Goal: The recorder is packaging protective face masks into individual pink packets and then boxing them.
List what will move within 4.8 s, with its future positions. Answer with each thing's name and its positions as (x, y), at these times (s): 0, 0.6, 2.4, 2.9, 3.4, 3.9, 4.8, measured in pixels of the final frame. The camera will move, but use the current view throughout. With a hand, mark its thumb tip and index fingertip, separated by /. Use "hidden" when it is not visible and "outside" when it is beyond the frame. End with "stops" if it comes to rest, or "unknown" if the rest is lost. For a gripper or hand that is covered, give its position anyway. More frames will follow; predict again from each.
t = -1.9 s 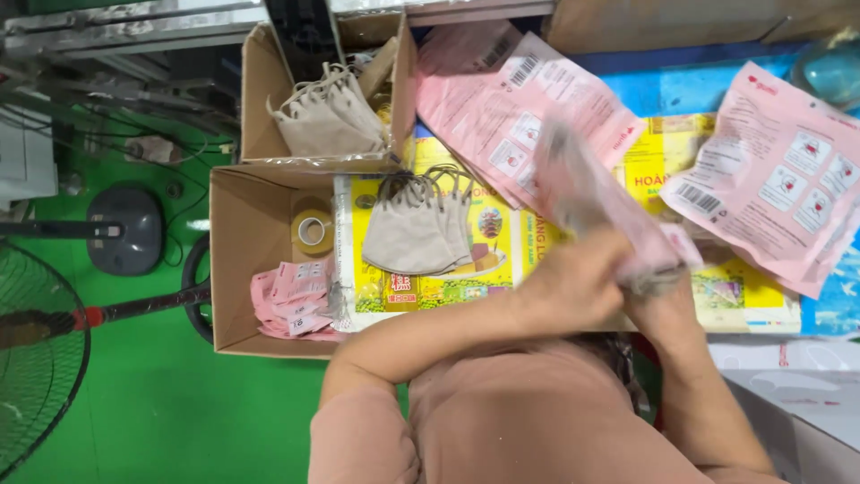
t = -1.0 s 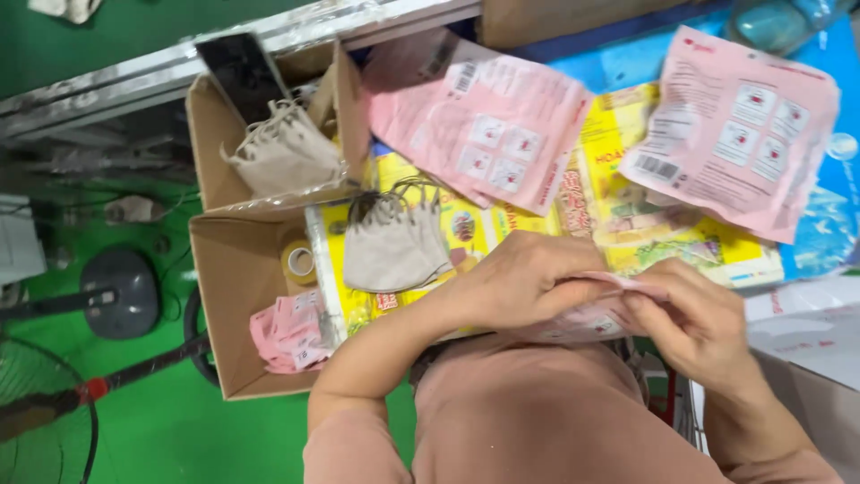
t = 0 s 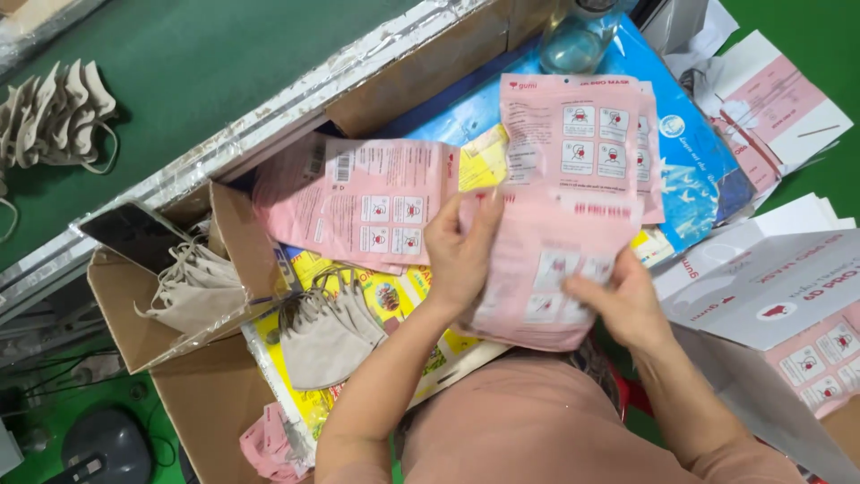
pink mask packet: (544, 269) (575, 178) hidden hidden hidden hidden hidden
stack of filled pink packets: (578, 141) (578, 174) hidden hidden hidden hidden hidden
bundle of grey masks: (54, 118) (54, 118) (54, 118) (54, 118) (81, 70) (501, 283) (546, 303)
left hand: (496, 198)/(501, 195) (547, 167)/(504, 130) (365, 223)/(360, 194) (161, 120)/(56, 95) (116, 78)/(93, 56) (479, 334)/(475, 239) (416, 314)/(499, 296)
right hand: (580, 273)/(600, 217) (573, 195)/(626, 140) unknown

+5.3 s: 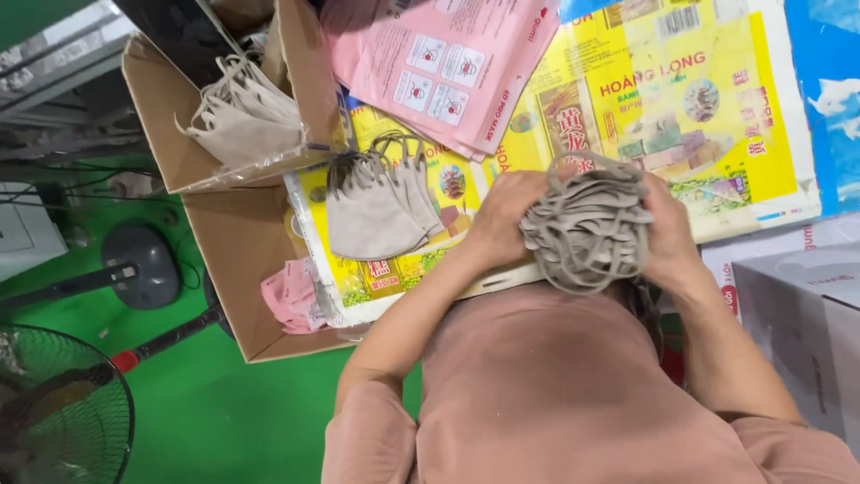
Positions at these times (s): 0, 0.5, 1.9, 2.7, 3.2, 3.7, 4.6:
bundle of grey masks: (587, 225) (602, 250) (637, 107) (609, 56) (638, 176) hidden hidden
pink mask packet: (454, 67) (454, 67) (466, 33) (463, 48) (514, 105) (529, 211) (627, 249)
left hand: (554, 220)/(558, 176) (577, 253)/(602, 191) (548, 76)/(543, 67) (527, 85)/(519, 70) (566, 170)/(555, 135) (623, 232)/(636, 173) (617, 233)/(617, 216)
right hand: (594, 214)/(601, 172) (607, 236)/(613, 183) (599, 133)/(622, 88) (577, 87)/(577, 63) (604, 159)/(609, 123) (609, 225)/(589, 209) (641, 248)/(649, 246)

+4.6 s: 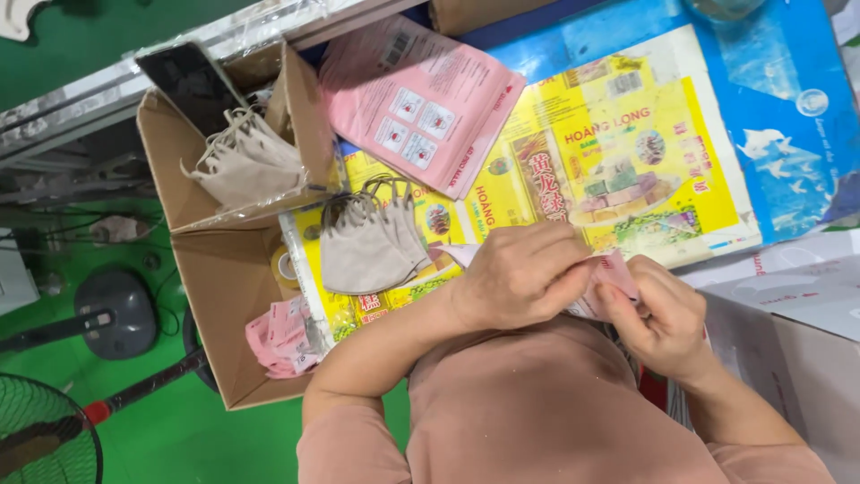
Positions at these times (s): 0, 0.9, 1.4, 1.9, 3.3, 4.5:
pink mask packet: (591, 280) (595, 152) (677, 125) stops
bundle of grey masks: hidden hidden outside (558, 210) (542, 273) (569, 296)
left hand: (587, 270)/(586, 256) (534, 77)/(481, 16) outside (530, 253)/(536, 133) (529, 293)/(531, 235) (536, 293)/(563, 257)
right hand: (611, 286)/(618, 285) (634, 208)/(656, 168) (714, 206)/(758, 189) (589, 225)/(582, 155) (552, 281)/(556, 231) (573, 278)/(571, 238)

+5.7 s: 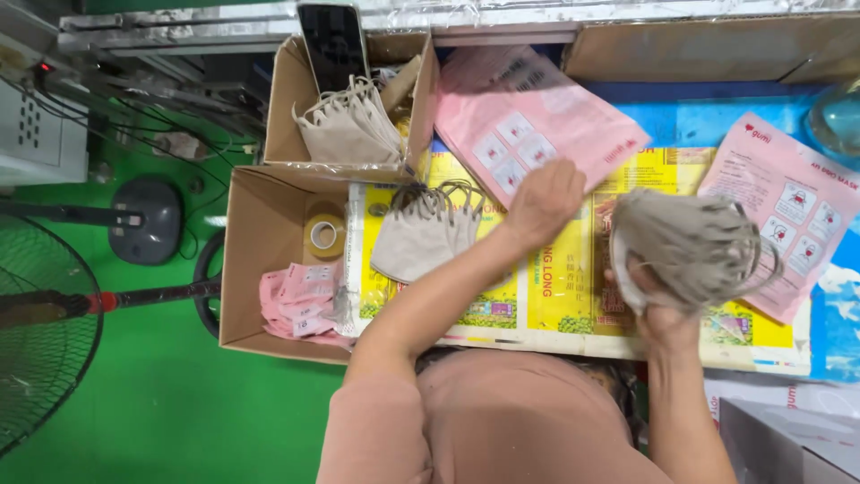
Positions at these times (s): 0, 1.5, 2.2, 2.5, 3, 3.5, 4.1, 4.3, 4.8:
bundle of grey masks: (688, 249) (730, 283) (700, 259) (628, 270) hidden hidden hidden hidden hidden
pink mask packet: (544, 134) (592, 151) (590, 178) (612, 245) (626, 335) (635, 343) (642, 329) (664, 276) (795, 213)
left hand: (573, 191)/(572, 188) (589, 222)/(596, 200) (630, 252)/(622, 235) (631, 313)/(633, 288) (643, 336)/(667, 280) (659, 330)/(658, 318) (646, 263)/(651, 258) (631, 190)/(636, 195) outside
right hand: (627, 258)/(651, 222) (663, 274)/(664, 246) (650, 267)/(640, 243) (612, 303)/(621, 268) (623, 359)/(630, 317) (654, 341)/(658, 331) (693, 349)/(695, 328) (702, 306)/(706, 270) (813, 251)/outside

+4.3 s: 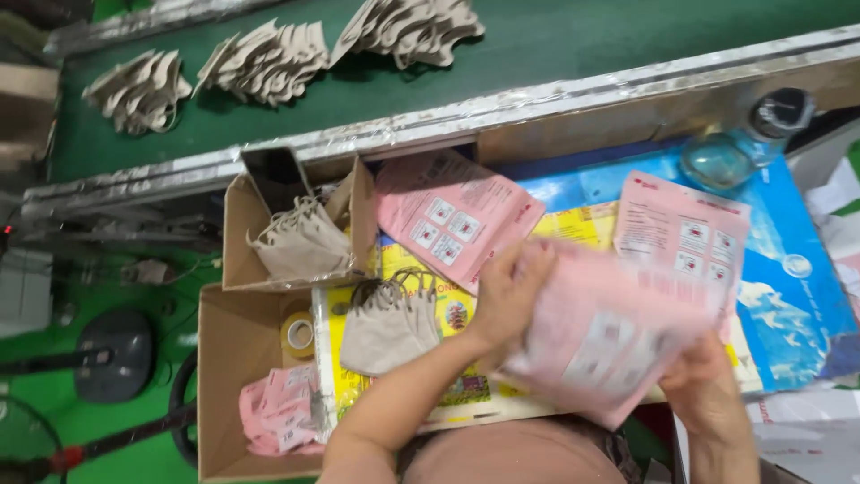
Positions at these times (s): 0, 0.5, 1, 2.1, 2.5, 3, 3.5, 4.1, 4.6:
pink mask packet: (611, 329) (709, 253) (698, 234) stops
bundle of grey masks: (410, 27) (410, 27) outside (540, 344) (594, 372) (560, 376) (562, 394) (593, 274) (551, 257)
pink mask packet: (464, 218) (464, 218) (464, 218) (464, 218) (464, 218) (464, 218) (464, 218) (473, 199) (483, 212)
left hand: (562, 262)/(569, 265) (492, 48)/outside (631, 17)/outside (530, 369)/(530, 302) (482, 349)/(542, 326) (537, 381)/(536, 339) (557, 395)/(583, 362) (501, 246)/(502, 241) (501, 260)/(498, 252)
right hand: (655, 350)/(653, 315) (735, 286)/(815, 263) (718, 281)/(765, 262) (562, 359)/(567, 296) (616, 367)/(615, 324) (570, 376)/(575, 324) (564, 376)/(561, 329) (565, 298)/(583, 271) (542, 273)/(546, 241)

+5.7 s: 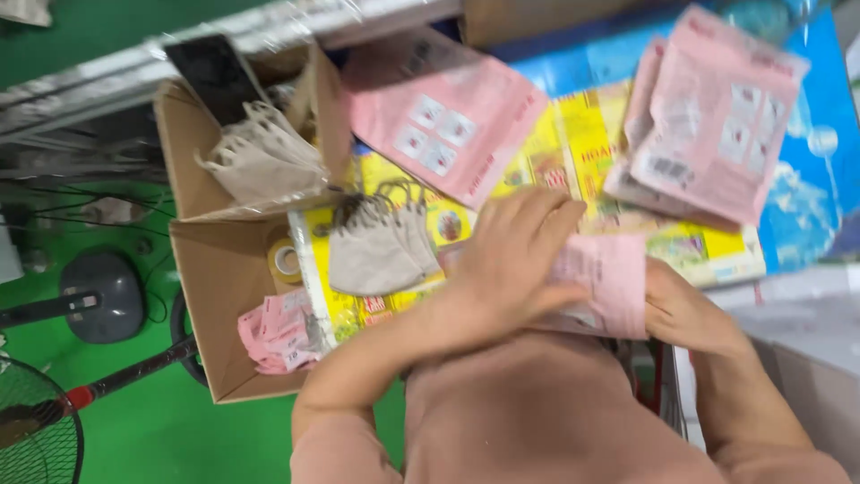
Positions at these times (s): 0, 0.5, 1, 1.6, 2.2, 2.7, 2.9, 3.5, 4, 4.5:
pink mask packet: (578, 282) (592, 298) (598, 300) (616, 189) (671, 136) (680, 128) (704, 114) stops
bundle of grey masks: hidden hidden outside outside outside outside (602, 79) (520, 212) (538, 254) (543, 195)
left hand: (591, 300)/(587, 218) (590, 289)/(602, 274) (582, 267)/(585, 259) (609, 119)/(597, 101) outside outside (542, 189)/(585, 96) (445, 238)/(503, 217) (525, 275)/(528, 241) (480, 162)/(480, 154)
right hand: (568, 301)/(556, 275) (603, 297)/(607, 280) (643, 329)/(653, 327) (649, 226)/(753, 166) (677, 155)/(747, 113) (642, 147)/(770, 66) (579, 190)/(603, 114) (560, 257)/(561, 199) (553, 241)/(556, 215) (534, 224)/(548, 193)

